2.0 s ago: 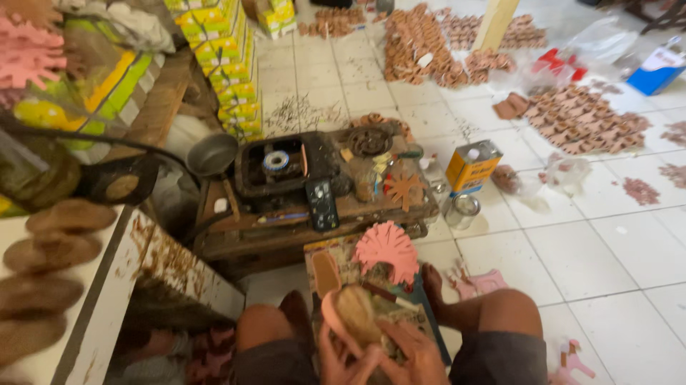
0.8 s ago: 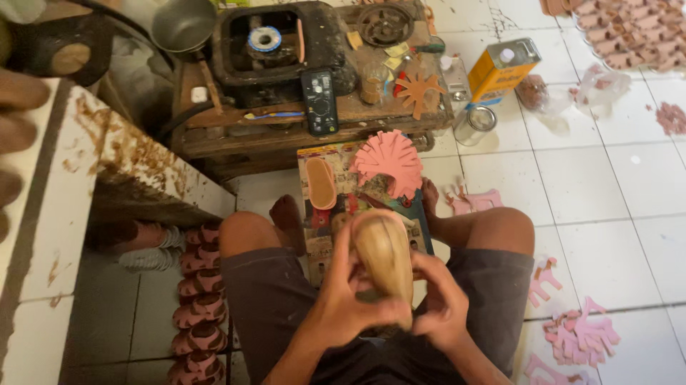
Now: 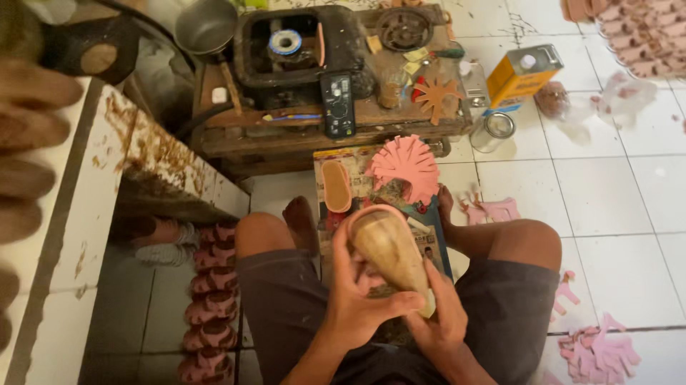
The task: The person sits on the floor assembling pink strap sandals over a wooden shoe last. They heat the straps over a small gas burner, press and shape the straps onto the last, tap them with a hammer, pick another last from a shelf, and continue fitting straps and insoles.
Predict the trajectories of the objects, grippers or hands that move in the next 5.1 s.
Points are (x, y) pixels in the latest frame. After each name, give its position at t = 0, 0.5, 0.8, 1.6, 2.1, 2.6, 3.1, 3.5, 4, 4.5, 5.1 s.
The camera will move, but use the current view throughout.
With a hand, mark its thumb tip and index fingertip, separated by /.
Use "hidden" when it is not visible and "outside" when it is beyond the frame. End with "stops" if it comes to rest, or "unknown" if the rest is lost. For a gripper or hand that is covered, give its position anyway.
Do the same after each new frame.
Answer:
wooden shoe last with pink insole: (389, 255) (389, 254) (360, 240) (408, 195) (421, 183) (357, 168) (364, 163) (346, 155) (339, 181) (392, 233) (393, 325)
pink fan-shaped sandal upper: (405, 166) (405, 166) (405, 166) (400, 154) (415, 94) (260, 3) (274, 25) (277, 16) (387, 171) (443, 230) (390, 296)
left hand: (415, 300)/(362, 214) (414, 295)/(367, 216) (381, 267)/(338, 214) (424, 213)/(395, 175) (436, 194)/(413, 162) (371, 173)/(343, 147) (377, 168)/(353, 138) (361, 165)/(331, 138) (359, 208)/(311, 155) (412, 272)/(364, 196) (413, 358)/(406, 284)
right hand: (405, 300)/(429, 263) (404, 290)/(424, 258) (393, 289)/(400, 251) (411, 167)/(409, 167) (429, 104)/(423, 100) (269, 5)/(270, 12) (301, 28)/(293, 22) (310, 32)/(306, 22) (399, 218)/(393, 188) (413, 280)/(435, 248) (398, 311)/(405, 286)

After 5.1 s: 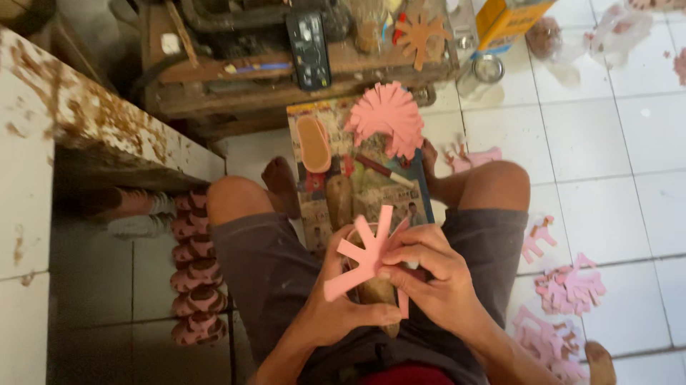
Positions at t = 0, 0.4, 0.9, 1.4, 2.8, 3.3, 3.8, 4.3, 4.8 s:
wooden shoe last with pink insole: (376, 287) (387, 334) (385, 377) outside outside outside outside outside outside
pink fan-shaped sandal upper: (371, 260) (379, 305) (383, 354) (382, 372) (382, 372) (382, 373) (382, 379) outside outside
left hand: (397, 315)/(388, 245) (406, 368)/(383, 260) outside/(366, 301) outside/(327, 360) outside/(374, 355) outside/(375, 359) outside/(371, 360) outside/(329, 357) outside/(292, 351)
right hand: (381, 272)/(388, 247) (389, 316)/(378, 277) (391, 367)/(371, 325) (388, 384)/(368, 344) outside/(367, 352) outside/(369, 354) outside/(380, 336) outside outside

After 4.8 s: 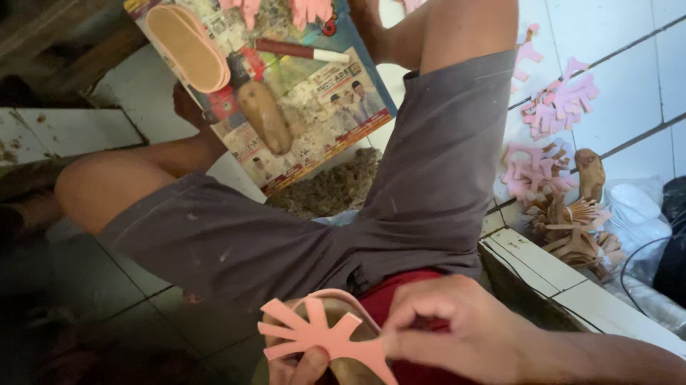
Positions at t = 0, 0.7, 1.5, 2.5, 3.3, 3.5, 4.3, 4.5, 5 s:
wooden shoe last with pink insole: (345, 344) (351, 351) (330, 358) (398, 325) (361, 295) (358, 301) (422, 317) (424, 328) (437, 329)
pink fan-shaped sandal upper: (330, 339) (334, 337) (333, 366) (401, 310) (353, 260) (346, 272) (429, 289) (432, 310) (436, 350)
left hand: (314, 334)/(288, 284) (320, 356)/(322, 296) (325, 343)/(327, 290) (384, 323)/(374, 287) (328, 271)/(342, 252) (325, 276)/(340, 260) (385, 288)/(392, 293) (390, 300)/(398, 300) (403, 331)/(431, 226)
right hand: (400, 343)/(398, 340) (375, 309)/(370, 318) (360, 340)/(314, 306) (412, 308)/(391, 293) (348, 271)/(334, 242) (352, 280)/(334, 249) (459, 289)/(423, 259) (468, 315)/(431, 277) (458, 331)/(420, 285)

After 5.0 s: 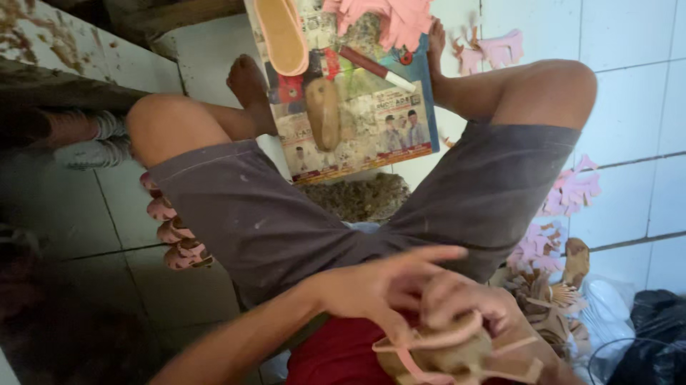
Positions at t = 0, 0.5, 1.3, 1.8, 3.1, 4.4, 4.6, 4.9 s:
wooden shoe last with pink insole: (439, 353) (386, 336) (387, 343) (384, 342) (386, 347) (392, 350) (396, 348) (378, 338)
pink fan-shaped sandal upper: (434, 372) (384, 317) (395, 336) (389, 337) (394, 338) (398, 352) (403, 351) (384, 337)
left hand: (408, 345)/(453, 255) (379, 320)/(368, 285) (388, 340)/(380, 300) (380, 346)/(372, 301) (388, 347)/(375, 301) (394, 366)/(386, 327) (395, 364)/(385, 328) (365, 342)/(364, 302)
right hand: (459, 359)/(432, 307) (386, 342)/(370, 248) (385, 286)/(393, 291) (401, 289)/(393, 269) (385, 288)/(395, 295) (422, 356)/(405, 327) (403, 352)/(403, 326) (442, 293)/(386, 275)

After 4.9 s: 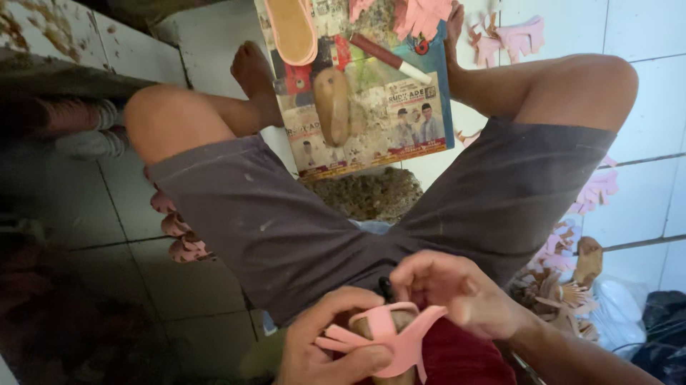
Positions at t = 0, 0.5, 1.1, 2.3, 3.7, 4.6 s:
wooden shoe last with pink insole: (388, 346) (368, 352) (367, 355) (385, 351) (415, 359) (413, 373)
pink fan-shaped sandal upper: (394, 345) (369, 346) (369, 351) (388, 347) (419, 349) (413, 369)
left hand: (375, 352)/(373, 307) (341, 357)/(334, 308) (342, 364)/(335, 313) (373, 343)/(372, 306) (404, 325)/(424, 287) (394, 354)/(405, 311)
right hand: (460, 306)/(398, 282) (395, 309)/(391, 306) (396, 309)/(394, 313) (410, 301)/(408, 299) (462, 360)/(432, 305) outside/(431, 278)

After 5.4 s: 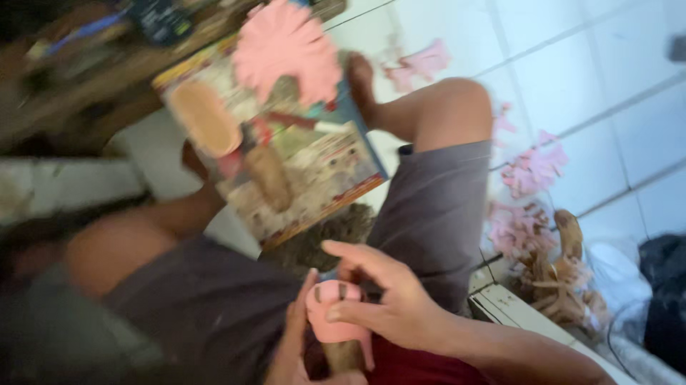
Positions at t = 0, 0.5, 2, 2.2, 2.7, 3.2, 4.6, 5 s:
wooden shoe last with pink insole: (340, 332) (317, 177) stops
pink fan-shaped sandal upper: (337, 313) (325, 167) (326, 158) stops
pink ankle strap piece: (504, 123) (504, 123) (504, 123) (503, 121) (534, 133) (379, 230) (311, 274) (317, 263)
left hand: (342, 348)/(314, 274) (312, 215)/(287, 175) (294, 209)/(281, 190) (291, 210)/(280, 191) (358, 192)/(353, 170) (312, 218)/(334, 197) (323, 269)/(322, 237) (325, 265)/(320, 236)
right hand: (337, 315)/(329, 251) (467, 158)/(470, 149) (445, 132)/(450, 128) (463, 128)/(466, 131) (559, 138)/(564, 130) (441, 198)/(428, 180) (352, 266)/(335, 210) (350, 260)/(335, 214)

